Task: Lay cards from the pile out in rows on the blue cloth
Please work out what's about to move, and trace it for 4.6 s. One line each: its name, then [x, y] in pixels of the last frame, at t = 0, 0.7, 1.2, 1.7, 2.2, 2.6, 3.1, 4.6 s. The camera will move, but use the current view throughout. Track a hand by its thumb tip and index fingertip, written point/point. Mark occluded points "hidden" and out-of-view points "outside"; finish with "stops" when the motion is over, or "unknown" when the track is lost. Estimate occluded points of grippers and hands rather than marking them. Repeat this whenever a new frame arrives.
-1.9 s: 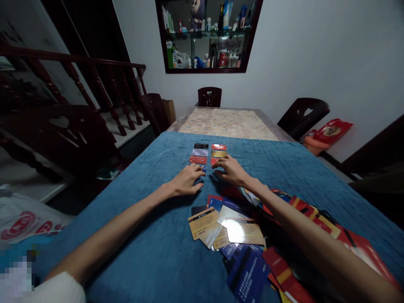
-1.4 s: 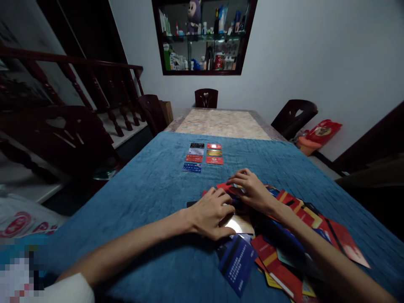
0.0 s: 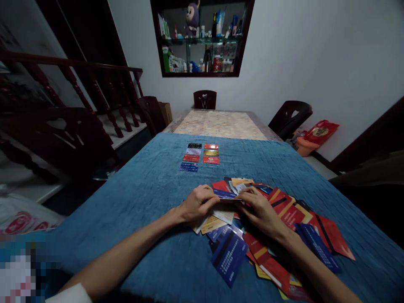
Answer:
tan card with striped border: [228, 200] [225, 196] [226, 191] [215, 185] [211, 186] [209, 183] [210, 184] [211, 164]
left hand: [218, 200]/[220, 206] [213, 196]/[219, 197] [213, 196]/[219, 196] [210, 189]/[215, 182] [204, 183]/[208, 184] [199, 181]/[202, 182] [196, 181]/[200, 179] [202, 168]/[206, 159]
right hand: [238, 202]/[233, 205] [237, 198]/[235, 202] [237, 190]/[234, 190] [224, 184]/[218, 183] [217, 189]/[212, 184] [220, 183]/[214, 182] [218, 181]/[212, 180] [220, 170]/[216, 159]

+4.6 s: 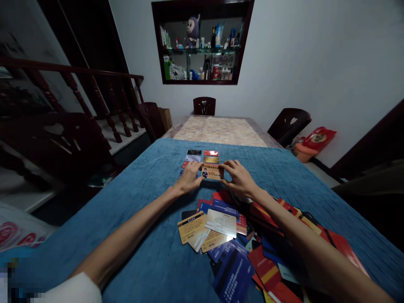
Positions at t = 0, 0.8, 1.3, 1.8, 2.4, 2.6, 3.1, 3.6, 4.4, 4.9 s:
black card with white back: [221, 222] [221, 222] [221, 222] [221, 222] [221, 222] [221, 222] [221, 222] [220, 222] [220, 221] [223, 208]
left hand: [202, 177]/[207, 167] [203, 180]/[203, 174] [203, 180]/[203, 178] [204, 180]/[204, 178] [203, 180]/[206, 175] [205, 184]/[209, 179] [211, 207]/[215, 202] [212, 226]/[219, 214] [213, 230]/[216, 222] [213, 210]/[216, 213]
right hand: [221, 179]/[217, 167] [218, 181]/[218, 177] [218, 182]/[217, 178] [218, 182]/[217, 179] [221, 181]/[219, 175] [225, 183]/[221, 178] [229, 201]/[225, 197] [229, 226]/[225, 216] [230, 234]/[224, 223] [235, 212]/[227, 209]

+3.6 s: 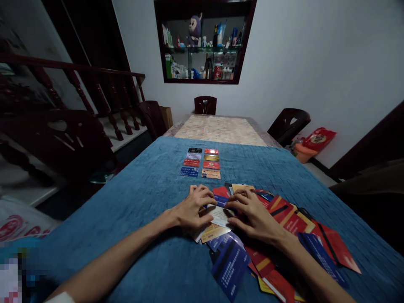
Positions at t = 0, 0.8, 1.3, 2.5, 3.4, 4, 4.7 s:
black card with white back: [219, 216] [219, 216] [222, 203] [217, 198] stops
left hand: [211, 219]/[218, 208] [212, 223]/[215, 216] [213, 204]/[215, 208] [208, 201]/[217, 196] [208, 202]/[216, 196] [207, 199]/[215, 192] [207, 197]/[214, 189]
right hand: [228, 219]/[224, 210] [228, 226]/[223, 216] [234, 206]/[226, 203] [234, 203]/[225, 195] [235, 203]/[224, 195] [232, 205]/[225, 191] [231, 202]/[224, 190]

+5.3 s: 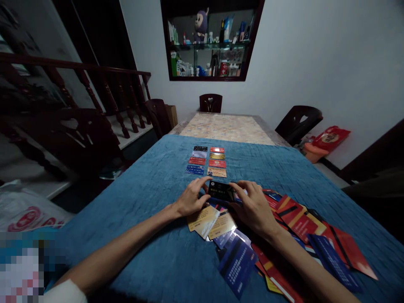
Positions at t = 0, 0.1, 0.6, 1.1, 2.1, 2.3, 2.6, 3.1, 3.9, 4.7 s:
black card with white back: [221, 191] [219, 189] [200, 176] [190, 178] stops
left hand: [208, 196]/[213, 179] [204, 195]/[210, 179] [190, 183]/[194, 168] [184, 185]/[187, 175] [184, 184]/[187, 181] [184, 184]/[187, 180] [183, 184]/[187, 179] [189, 188]/[190, 186] [202, 225]/[195, 216] [198, 229]/[195, 218]
right hand: [233, 198]/[229, 184] [230, 197]/[226, 182] [208, 185]/[206, 170] [199, 186]/[198, 175] [199, 186]/[198, 180] [199, 186]/[198, 180] [198, 187]/[197, 181] [203, 181]/[199, 178] [209, 221]/[203, 212] [210, 223]/[206, 215]

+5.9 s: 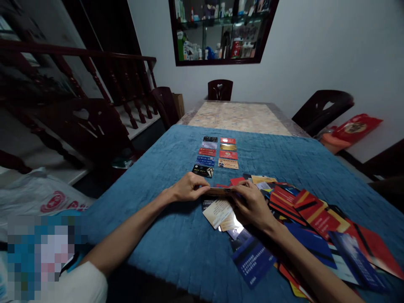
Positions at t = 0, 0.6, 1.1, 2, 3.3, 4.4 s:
tan card with striped border: [220, 192] [221, 192] [221, 188] [226, 186] [230, 188] [230, 162]
left hand: [208, 188]/[208, 194] [213, 193]/[217, 195] [218, 189]/[220, 189] [212, 187]/[215, 185] [216, 192]/[225, 178] [219, 167]/[222, 161]
right hand: [233, 193]/[227, 193] [234, 189]/[228, 187] [228, 189]/[217, 185] [239, 187]/[232, 185] [239, 191]/[234, 179] [238, 171]/[234, 163]

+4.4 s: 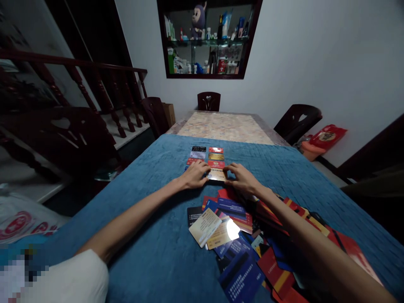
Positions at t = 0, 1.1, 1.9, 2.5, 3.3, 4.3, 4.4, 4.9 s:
red card with black stripe: [270, 211] [270, 211] [270, 211] [270, 211] [267, 212] [261, 206] [261, 205] [258, 202]
left hand: [208, 178]/[211, 172] [208, 176]/[210, 174] [223, 179]/[227, 176] [264, 212]/[269, 207] [261, 214]/[257, 212] [247, 199]/[246, 203] [245, 198]/[247, 202] [243, 199]/[250, 197]
right hand: [226, 181]/[222, 174] [224, 179]/[222, 175] [251, 179]/[247, 177] [275, 200]/[269, 197] [267, 207]/[262, 205] [268, 210]/[262, 210] [269, 208]/[263, 209] [268, 206]/[260, 198]

